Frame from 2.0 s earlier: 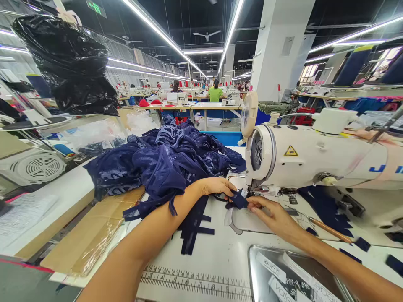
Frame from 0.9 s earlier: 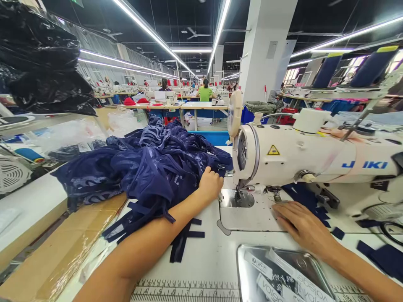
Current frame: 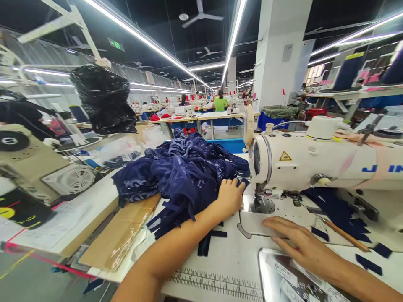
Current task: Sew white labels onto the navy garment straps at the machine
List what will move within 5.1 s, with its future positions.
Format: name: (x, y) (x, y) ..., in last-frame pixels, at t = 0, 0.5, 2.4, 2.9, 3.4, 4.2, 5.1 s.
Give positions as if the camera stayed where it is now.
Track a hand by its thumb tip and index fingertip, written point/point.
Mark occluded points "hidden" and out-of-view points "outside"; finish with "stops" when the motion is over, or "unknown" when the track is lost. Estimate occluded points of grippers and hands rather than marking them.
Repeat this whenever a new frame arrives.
bundle of navy garments: (183, 174) (183, 177) (168, 189) (175, 195) (181, 188) (171, 194) (167, 192)
white label: hidden hidden hidden hidden hidden (283, 275) (262, 217)
left hand: (241, 199)/(242, 188) (182, 189)/(174, 199) (253, 249)/(249, 251) (270, 219)/(270, 226) (267, 218)/(259, 222) (265, 220)/(263, 223) (270, 216)/(262, 221)
right hand: (272, 237)/(259, 225) (229, 184)/(228, 177) (241, 194)/(241, 181) (322, 236)/(306, 233) (338, 263)/(332, 265) (294, 282)/(287, 284) (270, 211)/(273, 215)

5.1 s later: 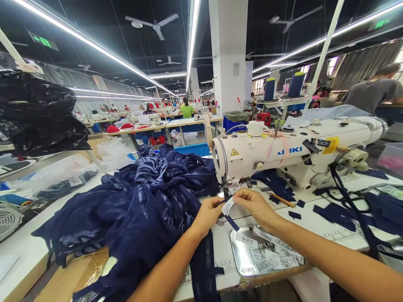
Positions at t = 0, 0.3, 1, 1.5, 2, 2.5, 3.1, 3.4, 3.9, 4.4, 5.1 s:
bundle of navy garments: (139, 206) (138, 204) (152, 197) (144, 205) (145, 203) (142, 202) (145, 201) (147, 201) (147, 202) (147, 201) (150, 200)
small navy fabric tab: hidden hidden hidden hidden (245, 197) (242, 202) (241, 210) (239, 205) stops
left hand: (233, 202)/(229, 209) (234, 203)/(231, 208) (231, 205)/(229, 209) (232, 208)/(230, 212) (231, 210)/(228, 215) (231, 211)/(229, 215) (237, 214)/(234, 219) (236, 215)/(233, 218) (237, 216)/(235, 220) (237, 215)/(235, 220) (232, 209)/(231, 214)
right hand: (232, 198)/(236, 201) (230, 199)/(235, 201) (252, 199)/(250, 198) (269, 176)/(264, 177) (247, 206)/(247, 207) (243, 202)/(246, 207) (241, 202)/(240, 207) stops

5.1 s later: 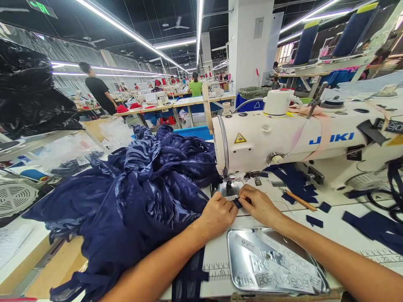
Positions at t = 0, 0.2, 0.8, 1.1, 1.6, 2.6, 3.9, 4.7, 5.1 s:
small navy fabric tab: (238, 203) (237, 203) (234, 204) (230, 190) (230, 188) (235, 189) (231, 188) stops
left hand: (232, 206)/(230, 211) (233, 207)/(230, 213) (228, 209)/(224, 212) (228, 212)/(230, 212) (230, 207)/(233, 208) (232, 198)/(233, 201) (227, 198)/(228, 198) (220, 205)/(229, 196) (221, 202)/(228, 192)
right hand: (241, 197)/(244, 206) (240, 198)/(242, 206) (250, 213)/(239, 210) (246, 199)/(232, 197) (247, 197)/(232, 193) (247, 191)/(232, 187) (242, 197)/(231, 198) (241, 197)/(232, 195) (238, 198)/(230, 192)

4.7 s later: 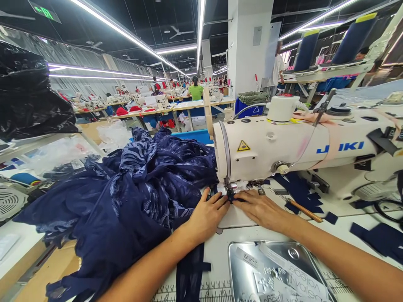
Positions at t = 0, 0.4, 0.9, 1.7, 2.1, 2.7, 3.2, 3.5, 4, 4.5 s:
bundle of navy garments: (129, 191) (130, 191) (130, 191) (136, 188) (136, 187) (136, 187) (133, 186) (139, 190) (135, 189) (140, 185)
small navy fabric tab: (231, 195) (231, 196) (238, 195) (237, 198) (236, 198) (233, 195) (242, 193) (243, 195) (246, 194) (246, 193)
left hand: (221, 214)/(230, 205) (222, 211)/(229, 201) (218, 203)/(218, 201) (222, 199)/(225, 191) (222, 197)/(225, 190) (224, 193)/(225, 189) (215, 208)/(216, 211) (187, 262)/(196, 252) (197, 251)/(205, 250) (239, 208)/(245, 209)
right hand: (244, 206)/(233, 204) (240, 207)/(232, 200) (240, 198)/(235, 191) (248, 207)/(242, 212) (247, 206)/(242, 212) (244, 205)/(239, 208) (252, 198)/(247, 197) (250, 202)/(247, 200) (257, 204)/(251, 197) (307, 262)/(309, 268)

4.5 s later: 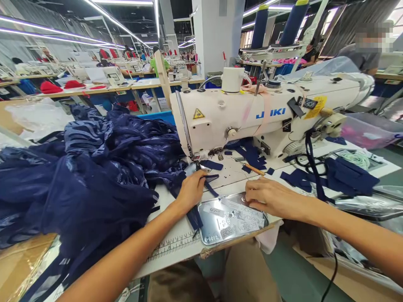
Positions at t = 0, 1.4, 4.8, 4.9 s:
bundle of navy garments: (91, 172) (80, 178) stops
white label: (247, 202) (217, 192) (316, 237) (284, 237)
left hand: (204, 178)/(209, 178) (215, 195)/(214, 203) (337, 262)/(302, 246) (297, 255)/(285, 244)
right hand: (250, 203)/(251, 206) (224, 180)/(220, 177) (321, 220)/(304, 225) (280, 224)/(267, 231)

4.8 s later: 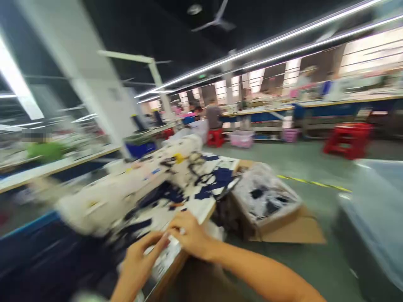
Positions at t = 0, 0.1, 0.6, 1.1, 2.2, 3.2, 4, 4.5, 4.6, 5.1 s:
white label: (169, 237) (157, 250) (126, 268) (129, 268) (115, 296) (117, 288) (107, 291) stops
left hand: (170, 243)/(166, 247) (159, 254)/(159, 253) (104, 286)/(113, 281) (119, 267)/(126, 272) (119, 283)/(120, 286) (112, 295)/(113, 274) (105, 291)/(104, 279) (105, 292)/(107, 277) (105, 291)/(106, 277) (113, 278)/(116, 284)
right hand: (167, 228)/(168, 235) (153, 245)/(153, 254) (143, 249)/(145, 251) (135, 252)/(131, 256) (133, 271)/(114, 281) (116, 280)/(125, 284) (111, 283)/(117, 286) (112, 282)/(118, 281) (110, 282)/(117, 279) (115, 272)/(120, 270)

